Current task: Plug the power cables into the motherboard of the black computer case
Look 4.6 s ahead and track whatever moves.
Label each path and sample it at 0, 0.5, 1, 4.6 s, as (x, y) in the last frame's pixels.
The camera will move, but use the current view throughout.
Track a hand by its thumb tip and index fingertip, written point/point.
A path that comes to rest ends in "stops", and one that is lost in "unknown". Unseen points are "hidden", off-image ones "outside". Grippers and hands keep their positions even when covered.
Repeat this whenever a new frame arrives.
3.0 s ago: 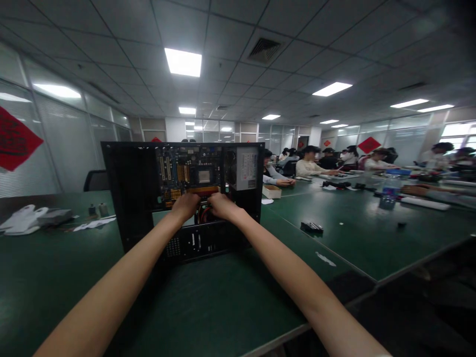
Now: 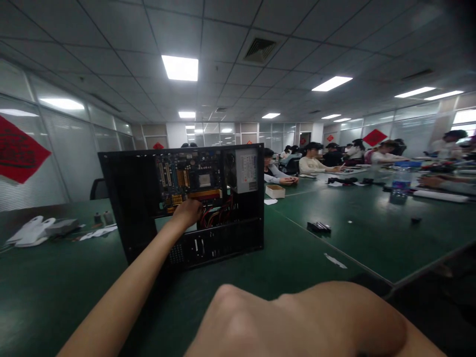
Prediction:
black computer case: (187, 205) (187, 205) (187, 205) (174, 209)
multicolored power cable bundle: (210, 213) (211, 214) (210, 214) (170, 229)
left hand: (201, 209)/(202, 213) (202, 209)/(202, 212) (202, 210)/(204, 213) (159, 215)/(160, 215)

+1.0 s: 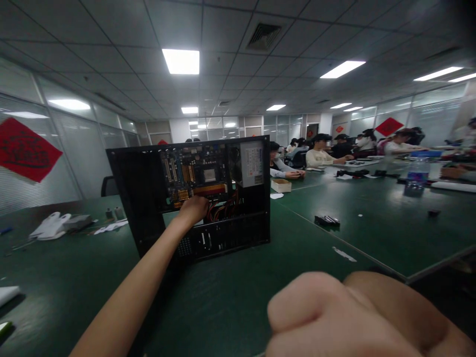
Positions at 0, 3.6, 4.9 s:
black computer case: (193, 198) (180, 204) (197, 199)
multicolored power cable bundle: (216, 208) (177, 223) (177, 223)
left hand: (208, 205)/(209, 207) (166, 209)/(167, 209) (193, 205)/(193, 208)
right hand: outside/(269, 347) (170, 257)/(176, 241) (238, 218)/(243, 215)

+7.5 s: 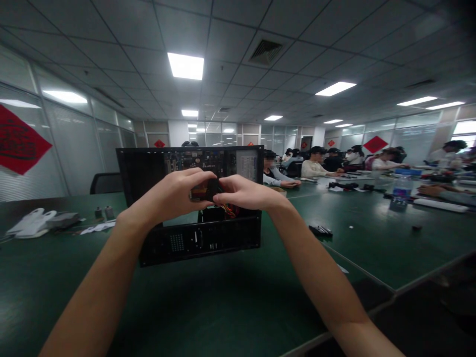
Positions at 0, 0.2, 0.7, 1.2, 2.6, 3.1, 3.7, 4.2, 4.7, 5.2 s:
multicolored power cable bundle: (218, 196) (218, 198) (217, 196) (215, 196) (224, 202) (212, 197) (215, 208) (208, 210) stops
left hand: (209, 203)/(216, 181) (211, 204)/(216, 181) (208, 201)/(213, 180) (207, 200)/(210, 184) (215, 199)/(222, 179) (201, 188)/(209, 177) (204, 200)/(206, 199) (201, 204)/(203, 202) (202, 206)/(207, 207) (202, 205)/(205, 208)
right hand: (213, 203)/(212, 203) (215, 205)/(212, 204) (213, 201)/(206, 199) (209, 201)/(202, 199) (215, 193)/(209, 188) (218, 184)/(204, 177) (224, 202)/(219, 200) (216, 203)/(215, 202) (217, 207)/(216, 207) (218, 209)/(216, 208)

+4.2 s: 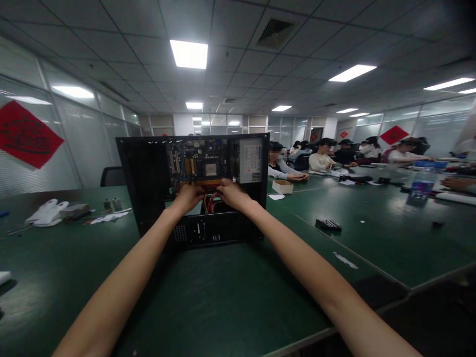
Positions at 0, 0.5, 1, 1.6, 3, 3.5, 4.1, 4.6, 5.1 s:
left hand: (203, 195)/(206, 194) (205, 197)/(210, 199) (204, 197)/(208, 200) (205, 197)/(207, 200) (206, 197)/(208, 199) (205, 196)/(208, 199) (204, 196)/(208, 197) (192, 209)/(188, 221) (186, 204)/(184, 214)

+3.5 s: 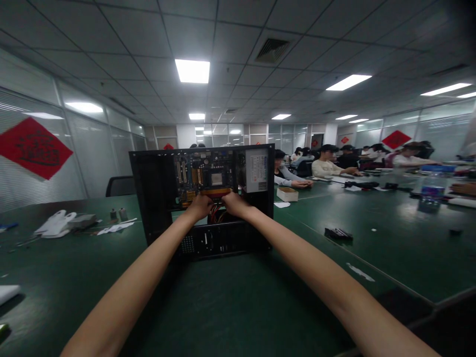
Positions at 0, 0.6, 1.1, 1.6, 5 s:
black computer case: (205, 201) (205, 201) (205, 203) (206, 203) (182, 205)
left hand: (212, 205)/(214, 208) (211, 205)/(214, 206) (200, 219)/(195, 231) (193, 214)/(191, 224) (174, 208)/(172, 214)

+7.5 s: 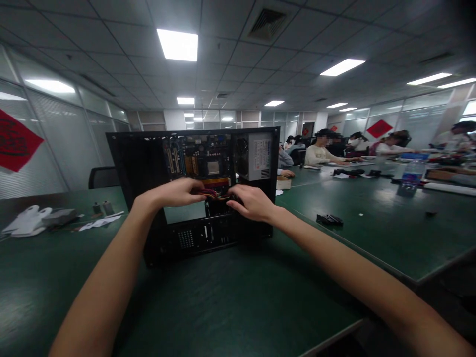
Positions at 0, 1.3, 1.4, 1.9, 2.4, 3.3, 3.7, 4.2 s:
multicolored power cable bundle: (217, 194) (213, 186) (213, 186) (230, 181) (227, 182) (214, 200) stops
left hand: (208, 199)/(207, 197) (211, 194)/(224, 173) (212, 192)/(226, 171) (211, 171)/(216, 160) (214, 171)/(216, 168) (209, 193)/(212, 192) (209, 196)/(208, 198) (208, 197)/(206, 196)
right hand: (227, 202)/(228, 195) (206, 186)/(217, 193) (207, 188)/(218, 191) (212, 161)/(225, 172) (217, 156)/(215, 155) (228, 191)/(224, 190) (228, 197)/(226, 194) (228, 199)/(226, 197)

